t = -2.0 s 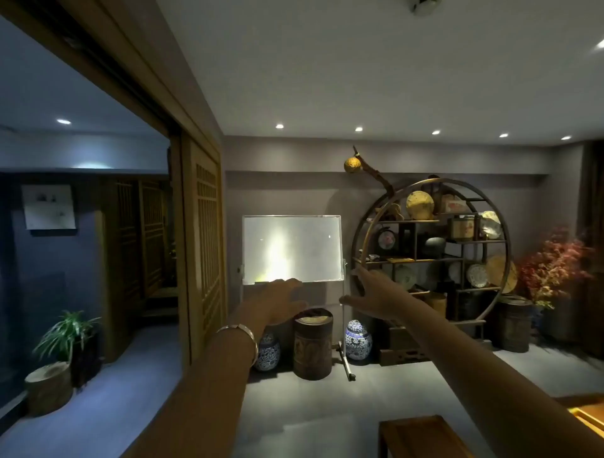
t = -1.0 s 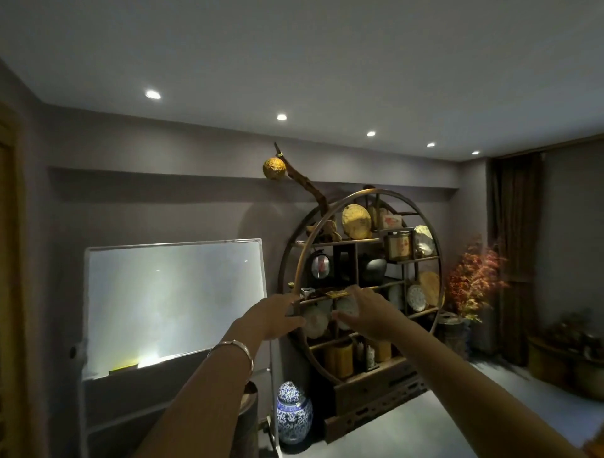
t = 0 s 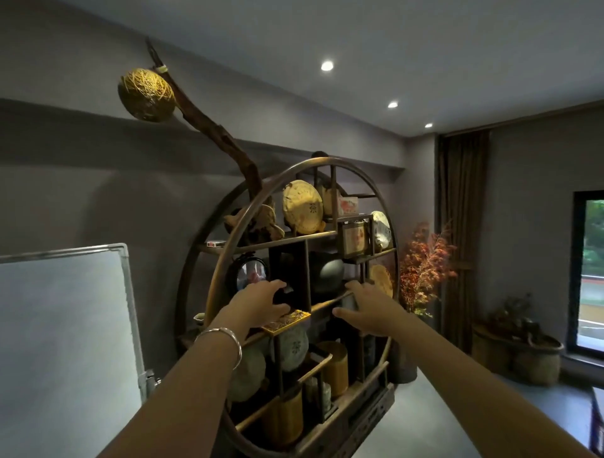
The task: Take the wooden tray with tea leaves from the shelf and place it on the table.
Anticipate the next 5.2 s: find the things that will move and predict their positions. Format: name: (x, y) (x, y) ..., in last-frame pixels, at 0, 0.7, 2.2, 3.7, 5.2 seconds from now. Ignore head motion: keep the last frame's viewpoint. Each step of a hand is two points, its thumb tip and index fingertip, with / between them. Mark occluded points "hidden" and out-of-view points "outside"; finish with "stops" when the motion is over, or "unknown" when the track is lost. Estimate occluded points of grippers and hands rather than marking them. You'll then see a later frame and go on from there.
square wooden tray with a notched corner: (286, 322) (286, 322) (282, 315) outside outside
pile of loose tea leaves: (286, 321) (286, 321) (282, 317) outside outside
left hand: (288, 306)/(285, 281) (295, 276)/(289, 264) (267, 328)/(272, 333) outside outside
right hand: (333, 309)/(345, 282) (311, 271)/(315, 257) (304, 310)/(300, 315) (222, 412)/(236, 430) unknown

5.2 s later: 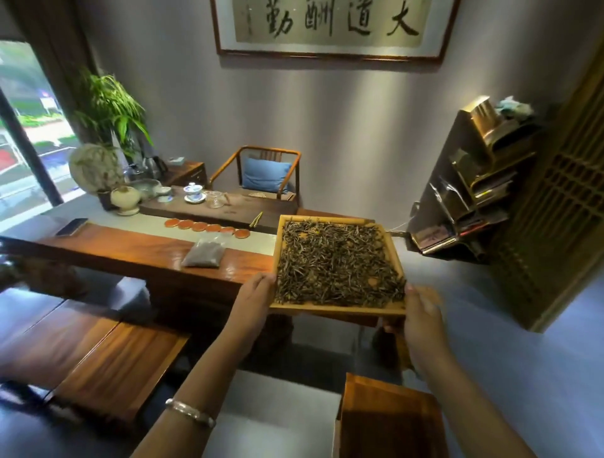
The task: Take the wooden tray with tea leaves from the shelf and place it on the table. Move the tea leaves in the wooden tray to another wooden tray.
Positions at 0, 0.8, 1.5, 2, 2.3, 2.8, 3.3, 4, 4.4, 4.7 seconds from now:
square wooden tray with a notched corner: (338, 264) (301, 215) (318, 227) (316, 232) (312, 241) (307, 245) (304, 250) stops
pile of loose tea leaves: (338, 264) (301, 215) (318, 227) (316, 232) (309, 237) (303, 245) (299, 250) (293, 251) (295, 255) (300, 256)
left hand: (274, 274)/(285, 280) (260, 220)/(268, 225) (286, 222)/(292, 227) (287, 230)/(292, 233) (287, 234)/(292, 237) (282, 239)/(288, 240) (277, 241)/(283, 244) stops
right hand: (410, 285)/(389, 296) (339, 230)/(326, 233) (348, 237)/(344, 242) (346, 234)/(346, 237) (309, 237)/(310, 226) (305, 253)/(305, 244) (322, 257)/(317, 247) (304, 242)/(304, 236) (290, 241)/(292, 232) (304, 246)/(304, 239)

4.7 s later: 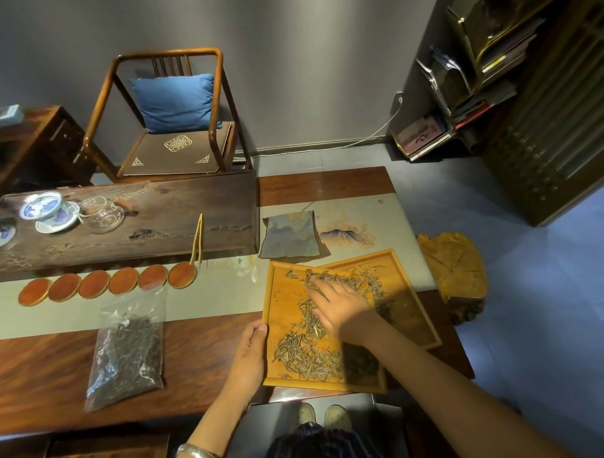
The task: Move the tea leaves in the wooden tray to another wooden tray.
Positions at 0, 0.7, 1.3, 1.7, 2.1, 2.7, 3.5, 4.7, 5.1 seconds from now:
pile of loose tea leaves: (319, 340) (331, 349) (331, 352) (332, 353) (361, 330) (365, 336) (370, 327) (370, 279) (363, 279)
right hand: (316, 308)/(309, 285) (362, 303)/(358, 288) (365, 309)/(349, 298) (371, 294)/(361, 284) (298, 372)/(282, 354) (351, 309)/(341, 295) (365, 353)/(349, 314) (353, 317)/(353, 284) (378, 284)/(373, 282)

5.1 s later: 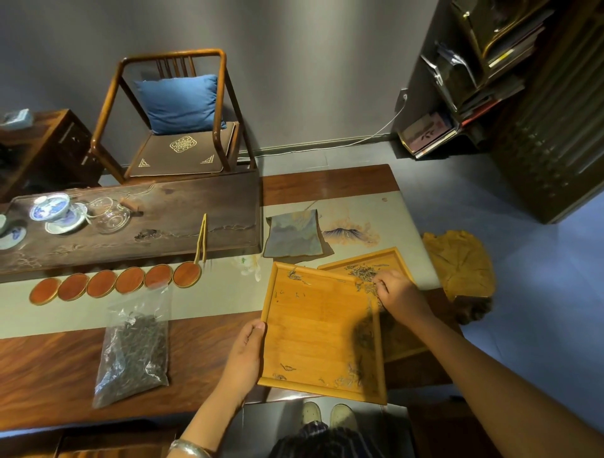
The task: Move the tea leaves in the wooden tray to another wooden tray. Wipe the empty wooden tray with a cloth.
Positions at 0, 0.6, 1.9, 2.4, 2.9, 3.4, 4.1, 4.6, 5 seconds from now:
square wooden tray with a notched corner: (321, 330) (320, 314) (330, 309) (335, 311) (333, 318) (339, 314) (336, 321) (341, 310) (339, 310)
pile of loose tea leaves: (365, 278) (395, 293) stops
gray cloth: (293, 234) (295, 229) (300, 196) (362, 263) (320, 282) (315, 278) (355, 274) (325, 312) (304, 347)
left hand: (262, 323)/(276, 326) (265, 307)/(276, 312) (275, 299)/(286, 303) (278, 301)/(291, 307) (276, 306)/(289, 312) (277, 305)/(290, 310) (277, 310)/(289, 313) (281, 300)/(295, 306) (280, 299)/(292, 307)
right hand: (381, 283)/(376, 281) (322, 226)/(320, 223) (320, 193)/(320, 188) (357, 251)/(366, 240) (307, 298)/(298, 278) (286, 288)/(285, 277) (348, 285)/(348, 273) (311, 311)/(303, 296) (301, 342)/(287, 335)

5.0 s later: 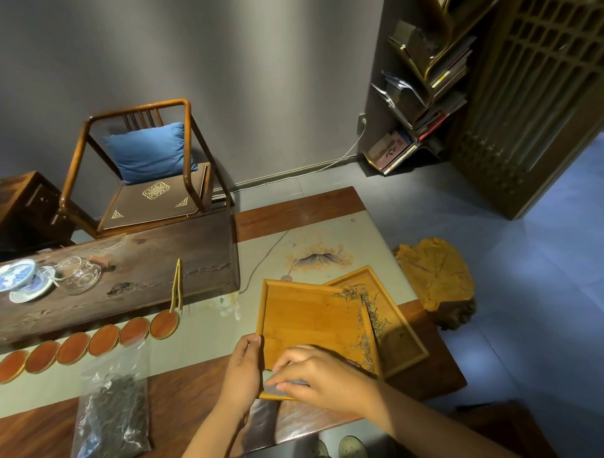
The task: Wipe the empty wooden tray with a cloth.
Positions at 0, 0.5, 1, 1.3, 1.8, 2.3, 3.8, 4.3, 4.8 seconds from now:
square wooden tray with a notched corner: (316, 338) (305, 343) (303, 338) (300, 340) (302, 348) (302, 343) (290, 347) (292, 341) (289, 339)
gray cloth: (280, 384) (323, 369) (304, 379) (341, 379) (369, 333) (372, 381) (348, 313) (312, 328) (358, 386)
left hand: (255, 336)/(269, 343) (243, 340)/(257, 345) (243, 335)/(256, 340) (239, 334)/(253, 339) (244, 339)/(255, 347) (243, 338)/(256, 343) (232, 333)/(244, 340) (232, 331)/(246, 335) (230, 327)/(242, 333)
right hand: (277, 379)/(264, 373) (323, 367)/(315, 367) (307, 377)/(297, 378) (343, 386)/(338, 385) (365, 350)/(351, 343) (377, 409)/(371, 412) (329, 307)/(327, 302) (307, 337)/(296, 326) (371, 416)/(357, 411)

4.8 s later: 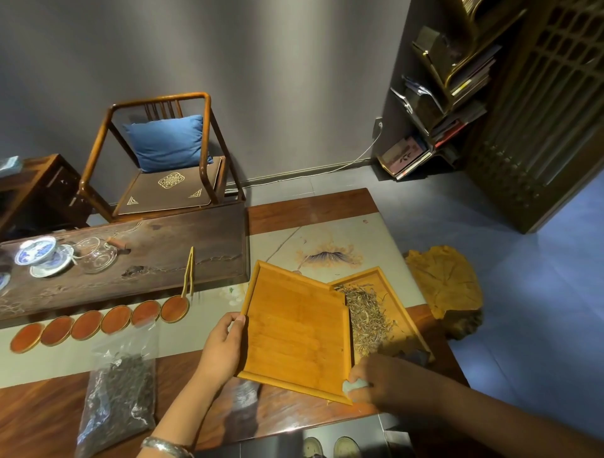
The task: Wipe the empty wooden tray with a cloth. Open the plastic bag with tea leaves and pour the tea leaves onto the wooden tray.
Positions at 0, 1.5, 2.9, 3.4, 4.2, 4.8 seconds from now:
square wooden tray with a notched corner: (297, 330) (287, 345) (227, 287) (203, 341) (229, 369) (229, 366)
gray cloth: (363, 382) (361, 294) (316, 244) stops
clear plastic bag of tea leaves: (119, 392) (119, 392) (119, 392) (119, 392) (119, 392) (133, 387)
left hand: (241, 315)/(252, 321) (232, 324)/(244, 330) (167, 301)/(182, 300) (142, 347)/(151, 332) (179, 381)/(186, 370) (95, 380)/(73, 376)
right hand: (374, 412)/(361, 406) (356, 285)/(348, 282) (278, 244)/(271, 246) (254, 320)/(254, 310) (277, 346)/(279, 335) (175, 330)/(178, 317)

